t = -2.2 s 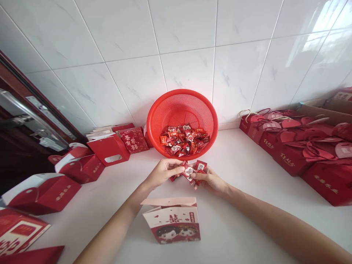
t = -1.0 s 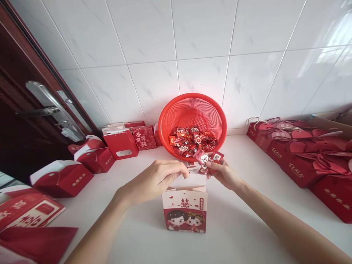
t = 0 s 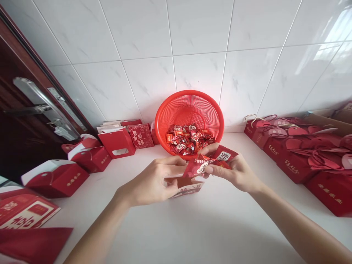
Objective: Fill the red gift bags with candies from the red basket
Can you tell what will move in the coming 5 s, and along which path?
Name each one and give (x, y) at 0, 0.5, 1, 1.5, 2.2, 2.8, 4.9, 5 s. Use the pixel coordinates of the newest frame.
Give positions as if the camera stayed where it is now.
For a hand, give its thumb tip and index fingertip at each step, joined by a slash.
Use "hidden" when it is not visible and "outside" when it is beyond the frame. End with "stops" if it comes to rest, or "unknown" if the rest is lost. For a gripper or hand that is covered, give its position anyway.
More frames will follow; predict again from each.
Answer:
red and white gift bag with cartoon couple: (186, 188) (189, 197) (190, 199) (193, 196) (195, 197) (195, 198) hidden (196, 197)
handful of red wrapped candies: (209, 161) (201, 168) (200, 169) (198, 169) (202, 174) (201, 175) (204, 165) (204, 165)
left hand: (186, 183)/(201, 176) (186, 186)/(197, 170) (185, 187)/(200, 174) (183, 177)/(192, 167) (178, 175)/(193, 166) (177, 175)/(193, 163) unknown
right hand: (205, 167)/(201, 158) (198, 172)/(192, 163) (197, 172)/(190, 163) (199, 171)/(192, 164) (199, 174)/(192, 171) (198, 172)/(196, 175) (198, 162)/(208, 172) (197, 162)/(208, 172)

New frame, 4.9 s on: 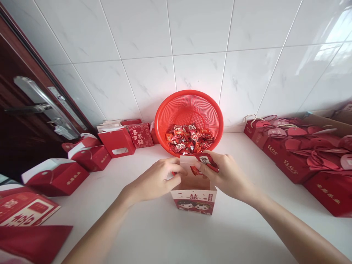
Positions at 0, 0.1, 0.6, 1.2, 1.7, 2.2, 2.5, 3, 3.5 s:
red and white gift bag with cartoon couple: hidden (194, 196) (195, 195) (195, 196) (192, 181) (187, 167) (189, 169) (189, 173) (189, 172)
right hand: (197, 161)/(207, 171) (196, 161)/(207, 172) (196, 157)/(204, 167) (184, 167)/(202, 169) (197, 151)/(201, 161) (196, 164)/(196, 142) (197, 155)/(201, 158) (197, 156)/(207, 160) (197, 155)/(205, 159)

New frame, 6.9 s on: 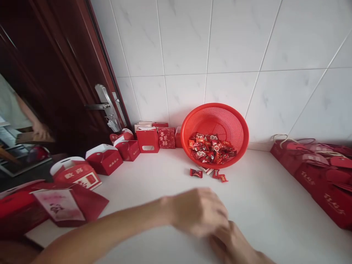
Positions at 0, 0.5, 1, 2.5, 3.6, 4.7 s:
red floral gift bag with Chinese characters: (167, 138) (167, 138) (169, 137) (192, 192) (207, 188) (203, 200)
left hand: (216, 223)/(227, 230) (161, 132)/(165, 130) (167, 133)/(168, 126) (188, 159)/(190, 159) (207, 164)/(200, 173) (197, 165)/(195, 170)
right hand: (209, 233)/(205, 242) (213, 233)/(206, 240) (211, 234)/(204, 238) (212, 216)/(210, 211) (215, 203)/(219, 189) (224, 183)/(219, 179)

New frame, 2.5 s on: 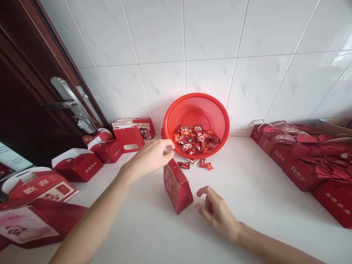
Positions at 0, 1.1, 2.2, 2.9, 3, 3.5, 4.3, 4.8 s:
red floral gift bag with Chinese characters: (177, 186) (192, 179) (188, 191) stops
small red wrapped candy: hidden hidden hidden (210, 138) (208, 138) (207, 158) stops
left hand: (171, 154)/(174, 154) (190, 156)/(184, 166) (183, 159)/(182, 164) (193, 171)/(195, 172) (192, 170)/(195, 173) (189, 167)/(193, 170) (189, 167)/(194, 170) (190, 170)/(193, 173)
right hand: (199, 204)/(198, 200) (201, 192)/(205, 178) (210, 172)/(205, 168) (217, 144)/(208, 141) (214, 144)/(206, 143) (217, 138)/(212, 138) (214, 149)/(208, 146) (211, 151)/(207, 147)

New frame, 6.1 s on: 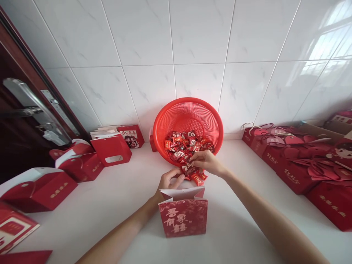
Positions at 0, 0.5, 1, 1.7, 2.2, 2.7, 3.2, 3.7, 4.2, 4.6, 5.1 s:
red candy packet with white emblem: (186, 168) (186, 169) (186, 167) (184, 165) (186, 169) (188, 170) (197, 183) (197, 184) (197, 180) stops
left hand: (183, 175)/(185, 178) (184, 175)/(183, 180) (183, 173)/(182, 180) (180, 170)/(178, 165) (182, 173)/(180, 165) (184, 175)/(183, 169) (185, 176)/(186, 175) (180, 144)/(183, 143) (183, 148)/(189, 142) (182, 149)/(188, 143) (185, 149)/(190, 145)
right hand: (191, 164)/(190, 164) (190, 164)/(190, 164) (188, 164)/(191, 164) (189, 169)/(187, 161) (184, 173)/(186, 169) (186, 170)/(189, 169) (195, 186)/(197, 184) (196, 186)/(198, 184) (193, 183)/(195, 184) stops

